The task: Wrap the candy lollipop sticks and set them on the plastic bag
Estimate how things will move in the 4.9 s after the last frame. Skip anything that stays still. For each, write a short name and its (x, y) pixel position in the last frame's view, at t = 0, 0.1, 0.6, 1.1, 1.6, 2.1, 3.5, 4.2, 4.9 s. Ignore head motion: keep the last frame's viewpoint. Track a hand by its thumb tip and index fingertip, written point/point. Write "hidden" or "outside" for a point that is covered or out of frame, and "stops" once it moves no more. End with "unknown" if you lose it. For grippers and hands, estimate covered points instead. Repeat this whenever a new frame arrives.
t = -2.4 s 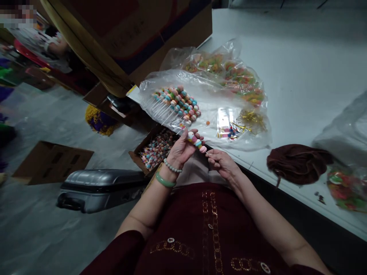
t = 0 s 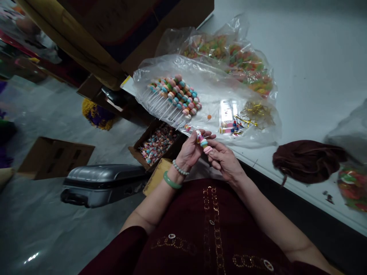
pastel candy lollipop stick with pink base: (204, 144) (204, 144) (206, 143) (202, 140) (206, 143) (204, 142) (206, 136) (203, 140) (198, 139)
clear printed candy wrapper: (195, 133) (195, 133) (197, 133) (192, 130) (197, 132) (194, 130) (200, 131) (194, 131) (188, 128)
left hand: (197, 128)/(203, 132) (197, 129)/(204, 132) (203, 132)/(207, 135) (198, 130)/(197, 132) (206, 135)/(204, 137) (201, 133)/(201, 129) (210, 139)/(213, 143) (199, 126)/(202, 132) (191, 126)/(197, 126)
right hand: (208, 152)/(205, 142) (208, 153)/(204, 144) (208, 148)/(206, 142) (211, 153)/(203, 142) (210, 150)/(205, 141) (209, 150)/(206, 142) (213, 151)/(209, 141) (213, 153)/(209, 147) (208, 149)/(208, 151)

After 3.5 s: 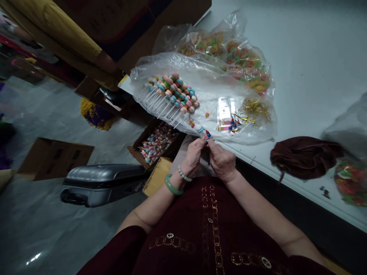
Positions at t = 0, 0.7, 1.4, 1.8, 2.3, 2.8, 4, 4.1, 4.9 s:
pastel candy lollipop stick with pink base: (204, 134) (201, 137) (196, 136) (199, 139) (200, 128) (198, 139) (198, 133) (198, 133) (200, 145)
clear printed candy wrapper: (198, 128) (192, 129) (186, 126) (189, 129) (196, 122) (193, 132) (193, 127) (193, 127) (198, 141)
left hand: (208, 136)/(211, 141) (197, 124)/(200, 130) (189, 124)/(195, 123) (196, 126)/(200, 132) (209, 137)/(209, 138) (189, 121)/(192, 126) (200, 140)/(199, 142) (201, 142)/(200, 145) (194, 127)/(199, 132)
right hand: (211, 149)/(207, 138) (211, 150)/(207, 144) (206, 147)/(206, 149) (207, 149)/(205, 150) (209, 146)/(207, 148) (207, 151)/(207, 153) (206, 148)/(208, 150) (206, 148)/(208, 150) (205, 148)/(204, 154)

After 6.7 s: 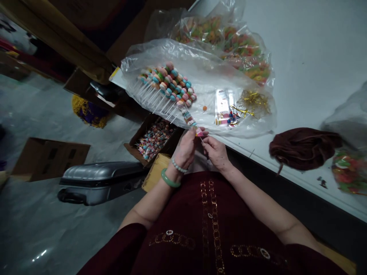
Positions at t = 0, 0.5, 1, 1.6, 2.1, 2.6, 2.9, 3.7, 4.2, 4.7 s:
pastel candy lollipop stick with pink base: (194, 127) (199, 127) (201, 125) (195, 127) (189, 125) (182, 120) (178, 118) (202, 113) (199, 112) (204, 114)
clear printed candy wrapper: (190, 120) (196, 122) (198, 120) (191, 123) (185, 122) (178, 117) (174, 116) (204, 109) (201, 108) (206, 111)
gold twist tie: hidden hidden hidden hidden hidden hidden hidden hidden (240, 110) (200, 122)
left hand: (195, 125)/(202, 130) (201, 137)/(200, 139) (208, 138)/(202, 140) (204, 133)/(206, 133) (201, 128)/(205, 125) (191, 118)/(195, 121) (194, 117)/(197, 119) (201, 122)/(199, 131) (196, 122)/(194, 131) (203, 122)/(200, 130)
right hand: (203, 144)/(203, 147) (204, 141)/(204, 145) (210, 140)/(208, 143) (208, 141)/(204, 140) (200, 133)/(201, 136) (193, 133)/(192, 127) (191, 126)/(191, 130) (231, 110)/(227, 111) (243, 109)/(239, 109) (201, 123)/(198, 125)

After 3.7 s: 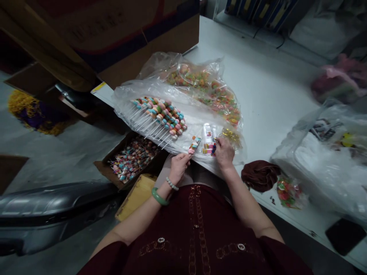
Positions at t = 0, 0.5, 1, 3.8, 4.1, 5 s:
pastel candy lollipop stick with pink base: (194, 146) (192, 145) (196, 148) (176, 166) (174, 169) hidden
clear printed candy wrapper: (196, 143) (193, 143) (198, 146) (175, 169) (174, 170) hidden
gold twist tie: hidden (221, 144) (192, 154) (179, 151) hidden hidden
left hand: (193, 154)/(190, 160) (189, 154)/(186, 161) (195, 155)/(191, 160) (169, 152)/(184, 163) (177, 177)/(180, 170) (181, 159)/(183, 158)
right hand: (215, 144)/(212, 144) (223, 144)/(221, 143) (193, 156)/(190, 156) (178, 160)/(182, 163) (178, 170)/(183, 170) (208, 143)/(209, 142)

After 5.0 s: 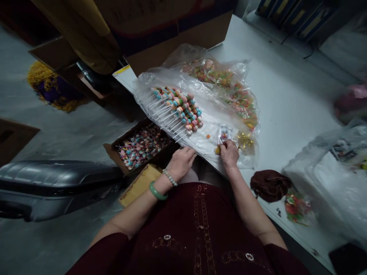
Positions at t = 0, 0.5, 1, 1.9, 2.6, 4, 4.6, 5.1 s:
clear printed candy wrapper: (221, 142) (223, 143) (204, 156) (162, 141) (190, 148) (203, 147) (195, 144) (195, 142)
candy lollipop stick with white base: hidden hidden hidden (194, 130) (203, 135) stops
candy lollipop stick with blue tip: hidden hidden hidden hidden (219, 148) (203, 138) (205, 131) (211, 96)
left hand: (196, 155)/(196, 155) (222, 150)/(221, 152) (207, 148)/(206, 147) (171, 145)/(170, 148) (197, 146)/(193, 147) (210, 147)/(209, 145) (198, 138)/(195, 139) (199, 138)/(198, 139)
right hand: (223, 144)/(222, 143) (221, 151)/(219, 154) (206, 152)/(209, 157) (191, 140)/(189, 140) (224, 158)/(223, 158) (206, 151)/(204, 151) (210, 139)/(208, 140) (216, 105)/(212, 104)

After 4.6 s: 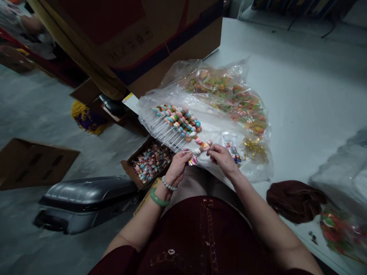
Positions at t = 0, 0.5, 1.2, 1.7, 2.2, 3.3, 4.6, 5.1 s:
clear printed candy wrapper: (193, 159) (193, 157) (194, 155) (195, 157) (199, 164) (187, 162) (191, 160) (195, 159)
candy lollipop stick with blue tip: (202, 144) (208, 105) (190, 108) (197, 110) (203, 149) (204, 168) (211, 159) (208, 155)
left hand: (194, 153)/(193, 154) (197, 152)/(197, 152) (196, 151)/(196, 154) (198, 152)/(199, 152) (204, 157)/(201, 155) (192, 163)/(197, 158) (187, 150)/(194, 154) (201, 160)/(207, 158)
right hand: (209, 152)/(207, 153) (214, 114)/(210, 114) (192, 114)/(189, 114) (203, 118)/(200, 117) (203, 159)/(203, 162) (217, 179)/(213, 177) (208, 176)/(209, 173) (204, 168)/(208, 169)

